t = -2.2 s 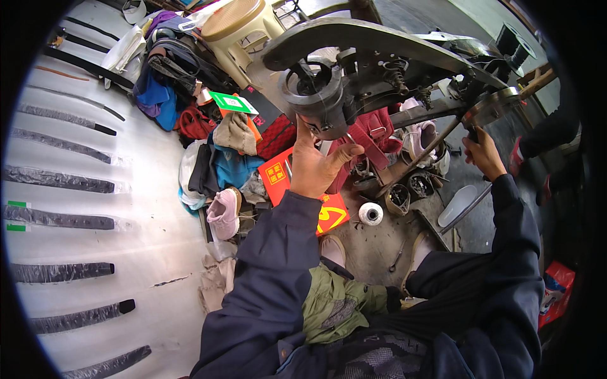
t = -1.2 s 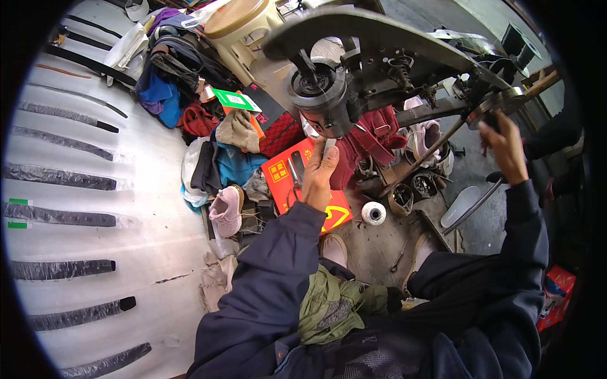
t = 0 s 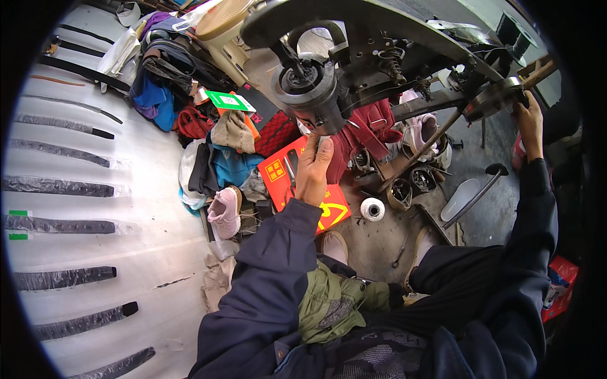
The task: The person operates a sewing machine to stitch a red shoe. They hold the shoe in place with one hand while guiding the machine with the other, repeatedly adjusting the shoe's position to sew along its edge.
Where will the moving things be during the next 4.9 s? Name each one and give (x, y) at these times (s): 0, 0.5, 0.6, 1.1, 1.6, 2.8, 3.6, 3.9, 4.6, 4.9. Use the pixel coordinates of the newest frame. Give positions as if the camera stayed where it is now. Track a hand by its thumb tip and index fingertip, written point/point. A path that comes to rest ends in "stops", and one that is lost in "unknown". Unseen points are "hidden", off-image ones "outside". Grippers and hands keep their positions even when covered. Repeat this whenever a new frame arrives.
sewing machine hand crank wheel: (494, 99) (493, 98) (492, 98) (493, 97) (493, 98) (479, 99) (492, 99) stops
left hand: (327, 139)/(330, 122) (321, 135)/(328, 119) (322, 135)/(330, 120) (322, 132)/(331, 118) (323, 130)/(331, 115) (310, 141)/(298, 121) (324, 139)/(330, 123) (323, 136)/(330, 120) stops
right hand: (516, 98)/(515, 95) (474, 123)/(472, 120) (501, 100)/(498, 97) (481, 124)/(480, 119) (516, 99)/(515, 98) (463, 133)/(466, 126) (491, 110)/(490, 106) (517, 101)/(516, 99) (514, 97)/(511, 95) (495, 114)/(495, 112)

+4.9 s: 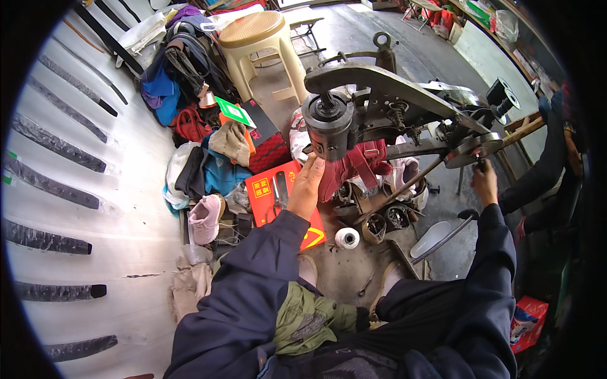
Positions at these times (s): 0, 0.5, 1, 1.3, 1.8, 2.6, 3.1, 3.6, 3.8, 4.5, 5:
left hand: (320, 159)/(328, 150) (319, 158)/(324, 147) (316, 156)/(325, 146) (317, 155)/(327, 145) (318, 156)/(328, 145) (318, 153)/(331, 147) (321, 155)/(334, 151) (327, 167)/(322, 147) (332, 162)/(328, 149) (298, 159)/(300, 156) (327, 175)/(289, 142)
right hand: (474, 164)/(475, 162) (493, 150)/(492, 147) (455, 167)/(454, 164) (496, 152)/(494, 151) (463, 163)/(461, 162) (466, 159)/(465, 161) (482, 162)/(482, 158) (449, 173)/(451, 174) (450, 172)/(452, 174) (447, 171)/(450, 167) (453, 179)/(460, 169)

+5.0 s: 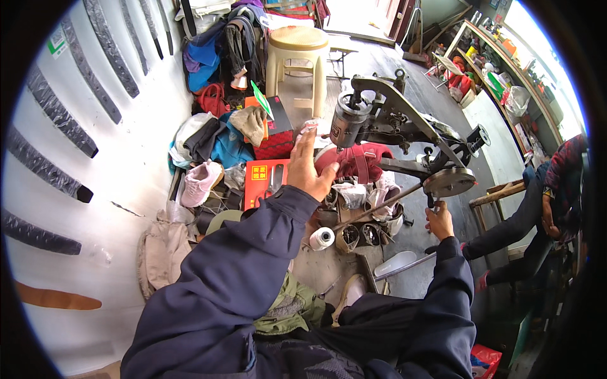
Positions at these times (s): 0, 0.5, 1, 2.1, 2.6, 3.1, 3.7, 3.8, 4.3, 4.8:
left hand: (331, 163)/(311, 128) (348, 175)/(320, 127) (337, 175)/(328, 146) (326, 163)/(327, 147) (326, 164)/(328, 144) (330, 161)/(323, 144) (330, 159)/(322, 144) (330, 160)/(323, 146) (330, 159)/(321, 143) (330, 157)/(318, 143)
right hand: (428, 209)/(435, 203) (434, 204)/(438, 199) (428, 202)/(427, 203) (425, 201)/(426, 200) (459, 199)/(461, 197) (466, 188)/(466, 187) (453, 187)/(453, 185) (468, 189)/(468, 190) (432, 196)/(432, 194) (452, 202)/(453, 201)

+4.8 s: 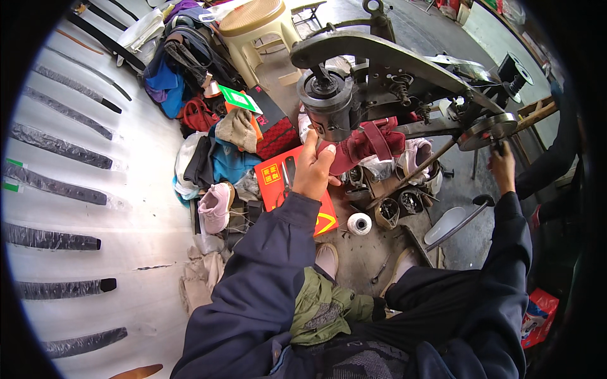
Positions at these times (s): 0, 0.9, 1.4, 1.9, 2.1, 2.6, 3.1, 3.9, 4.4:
left hand: (332, 146)/(315, 128) (329, 149)/(327, 127) (332, 149)/(321, 114) (330, 148)/(318, 131) (329, 149)/(321, 134) (329, 146)/(320, 130) (327, 143)/(318, 128) (328, 139)/(326, 122) (329, 142)/(316, 126)
right hand: (491, 146)/(492, 144) (470, 157)/(471, 154) (459, 158)/(460, 155) (457, 157)/(459, 156) (468, 146)/(467, 144) (487, 147)/(487, 145) (508, 131)/(506, 131) (507, 134)/(507, 136) (461, 159)/(463, 155)

